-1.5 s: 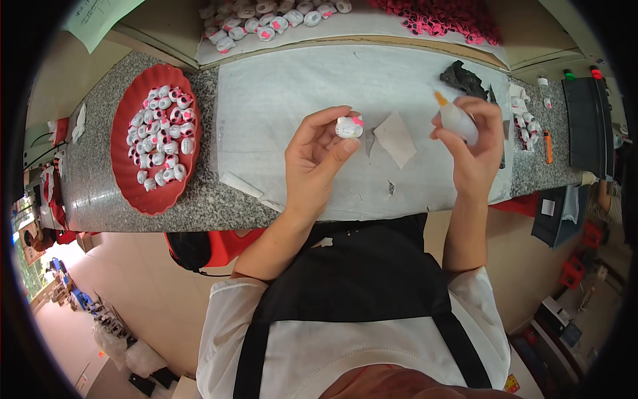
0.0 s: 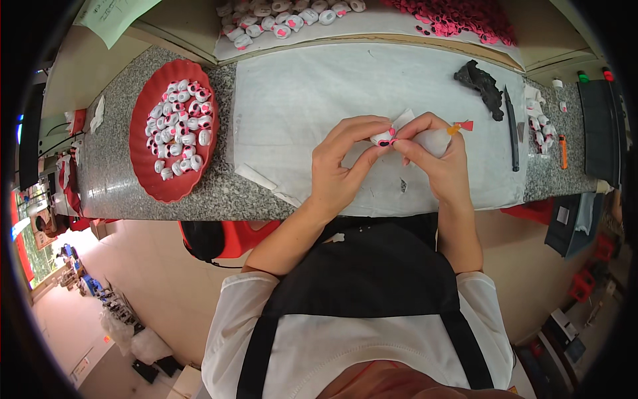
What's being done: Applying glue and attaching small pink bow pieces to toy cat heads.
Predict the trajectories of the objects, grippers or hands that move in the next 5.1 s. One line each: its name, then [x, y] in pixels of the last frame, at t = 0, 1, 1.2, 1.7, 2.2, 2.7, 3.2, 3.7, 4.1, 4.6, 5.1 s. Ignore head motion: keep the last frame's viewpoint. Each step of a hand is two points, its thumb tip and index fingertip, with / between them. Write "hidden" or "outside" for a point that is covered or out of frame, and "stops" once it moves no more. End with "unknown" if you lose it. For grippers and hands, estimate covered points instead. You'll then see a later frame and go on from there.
glue bottle with orange needle tip: [435, 142] [431, 154] [433, 152] [431, 153] [431, 151] [437, 155] [431, 131] [433, 132] [453, 124] [484, 131] [442, 187]
white toy cat head: [383, 138] [391, 155] [393, 149] [391, 146] [391, 147] [396, 153] hidden hidden hidden hidden hidden
white toy cat head: [357, 5] [357, 5] [357, 5] [357, 5] [357, 5] [357, 5] [357, 5] [360, 49] [361, 103] [364, 113] [366, 126]
small pink and black bow piece: [386, 143] [392, 165] [393, 158] [390, 154] [393, 155] hidden hidden hidden hidden hidden hidden
left hand: [382, 149]/[384, 125] [381, 166]/[388, 142] [384, 165]/[390, 139] [386, 160]/[388, 134] [384, 157]/[386, 138] [390, 168]/[393, 147] [281, 53]/[276, 25] [363, 17]/[369, 6] [367, 113]/[372, 88] [367, 132]/[360, 98] [369, 143]/[362, 107]
right hand: [400, 144]/[405, 138] [395, 165]/[392, 139] [397, 161]/[395, 135] [397, 158]/[394, 134] [397, 159]/[394, 137] [401, 161]/[396, 136] [411, 135]/[420, 95] [419, 140]/[422, 116] [443, 138]/[447, 95] [483, 144]/[491, 121] [411, 198]/[456, 176]

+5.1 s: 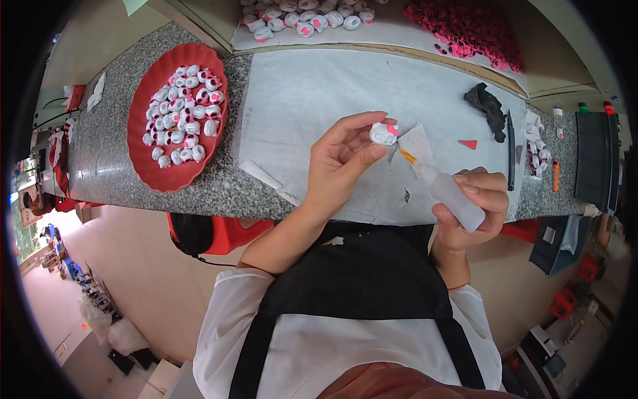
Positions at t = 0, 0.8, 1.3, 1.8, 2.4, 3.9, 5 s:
glue bottle with orange needle tip: [454, 199] [453, 196] [450, 198] [445, 198] [467, 181] [442, 154] [434, 160]
white toy cat head: [384, 134] [384, 133] [386, 136] [387, 138] [381, 128] [393, 144] [401, 161]
small pink and black bow piece: hidden hidden hidden hidden hidden [396, 150] [402, 169]
left hand: [385, 150]/[380, 114] [383, 151]/[380, 114] [387, 153]/[384, 116] [388, 155]/[390, 122] [381, 146]/[376, 112] [388, 156]/[394, 131] [390, 170]/[398, 151]
right hand: [423, 207]/[467, 189] [422, 204]/[466, 187] [419, 207]/[463, 190] [416, 210]/[457, 188] [441, 183]/[476, 173] [409, 154]/[412, 148] [406, 170]/[403, 147]

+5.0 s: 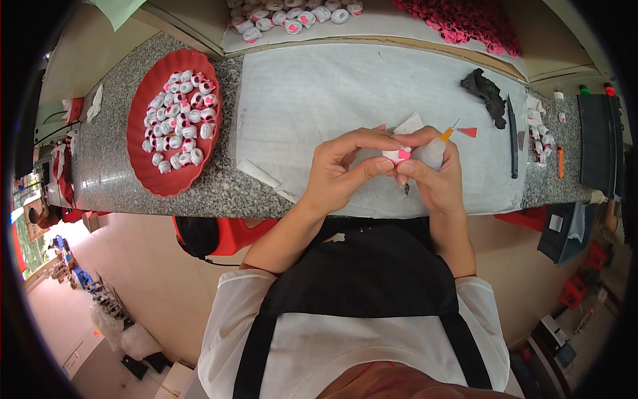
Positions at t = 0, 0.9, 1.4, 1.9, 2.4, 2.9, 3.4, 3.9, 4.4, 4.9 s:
glue bottle with orange needle tip: [432, 153] [431, 152] [432, 158] [429, 150] [420, 161] [453, 155] [461, 147] [426, 159] stops
white toy cat head: [397, 155] [398, 150] [397, 161] [370, 127] [364, 131] [376, 130] [384, 136] [388, 142] stops
small white tissue: [410, 125] [410, 125] [410, 125] [410, 132] [377, 125] [409, 133] [423, 138] stops
small pink and black bow piece: [399, 163] [400, 157] [400, 169] [378, 133] [381, 135] [384, 137] [387, 145] [390, 152] stops
left hand: [387, 165]/[393, 145] [393, 162]/[398, 140] [391, 176]/[395, 153] [366, 139]/[362, 116] [369, 143]/[363, 118] [377, 143]/[374, 120] [382, 152]/[382, 135] [384, 152]/[386, 127] [380, 152]/[384, 129] [387, 159]/[387, 132]
right hand: [403, 164]/[399, 141] [404, 160]/[400, 136] [403, 173]/[399, 150] [424, 150]/[426, 137] [391, 144]/[399, 133] [416, 141]/[423, 132] [439, 143]/[442, 123] [394, 155]/[395, 128] [394, 154]/[392, 129] [398, 162]/[393, 127]

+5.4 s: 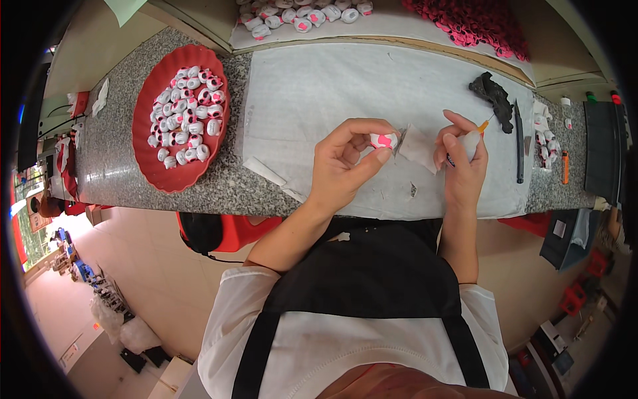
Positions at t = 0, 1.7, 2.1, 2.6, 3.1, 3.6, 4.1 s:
glue bottle with orange needle tip: [468, 146] [460, 167] [396, 172] [475, 163] [459, 160] [461, 157] [494, 164]
white toy cat head: [384, 141] [369, 127] [362, 128] [328, 119] hidden hidden hidden
white toy cat head: [365, 8] [365, 8] [365, 8] [365, 8] [365, 8] [373, 55] [381, 122]
small white tissue: [419, 149] [418, 138] [374, 130] [419, 139] stops
left hand: [388, 154]/[387, 130] [372, 139]/[371, 115] [371, 142]/[371, 115] [324, 128]/[319, 105] [350, 16]/[355, 4] [376, 21]/[383, 14] [381, 135]/[384, 111]
right hand: [446, 137]/[444, 115] [425, 152]/[428, 142] [397, 147]/[393, 134] [453, 148]/[461, 133] [441, 148]/[448, 134] [451, 161]/[469, 138] [485, 174]/[498, 150]

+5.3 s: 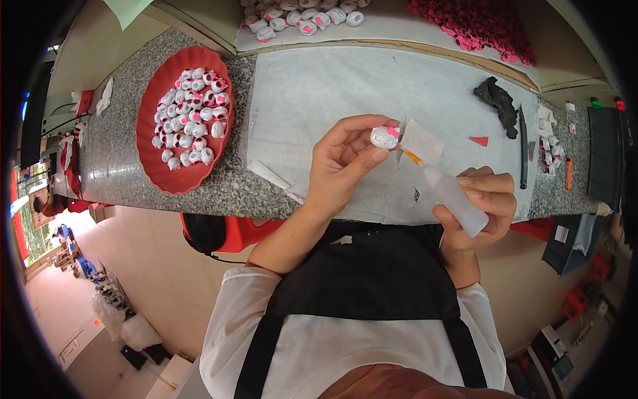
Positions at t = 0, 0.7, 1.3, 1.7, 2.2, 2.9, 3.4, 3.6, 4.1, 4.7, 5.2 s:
glue bottle with orange needle tip: [458, 201] [455, 204] [450, 203] [454, 200] [479, 62] [443, 20] [465, 82] [445, 129] [464, 162] [448, 162] [434, 167]
white toy cat head: [385, 138] [389, 139] [390, 143] [389, 140] [375, 125] [386, 126] [378, 129] [389, 140] [390, 142] [399, 151] [399, 156]
small pink and black bow piece: hidden hidden hidden hidden hidden hidden [416, 85] [400, 122] [427, 157] [401, 156] [399, 164]
left hand: [386, 154]/[383, 118] [388, 155]/[387, 122] [389, 159]/[392, 129] [386, 155]/[392, 127] [379, 142]/[370, 102] [391, 141]/[388, 107] [379, 148]/[375, 109] [389, 159]/[388, 122] [390, 157]/[386, 123] [394, 161]/[398, 137] [391, 170]/[396, 143]
right hand: [427, 215]/[471, 194] [425, 215]/[471, 195] [419, 212]/[464, 192] [422, 208]/[466, 189] [462, 64]/[466, 51] [441, 25]/[442, 13] [433, 85]/[433, 82] [416, 127]/[416, 118] [431, 159]/[438, 148] [412, 161]/[419, 156] [400, 171]/[408, 139]

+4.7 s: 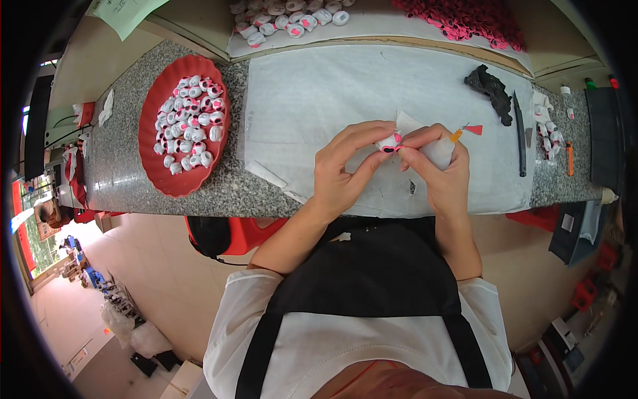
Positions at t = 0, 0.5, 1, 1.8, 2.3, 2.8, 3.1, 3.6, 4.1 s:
glue bottle with orange needle tip: [440, 152] [426, 157] stops
left hand: [386, 154]/[387, 129] [382, 163]/[385, 135] [385, 162]/[388, 143] [382, 154]/[389, 129] [383, 157]/[387, 132] [382, 158]/[384, 131] [378, 156]/[383, 132] stops
right hand: [404, 152]/[410, 147] [392, 163]/[398, 130] [392, 164]/[396, 139] [397, 155]/[396, 131] [396, 156]/[395, 134] unknown

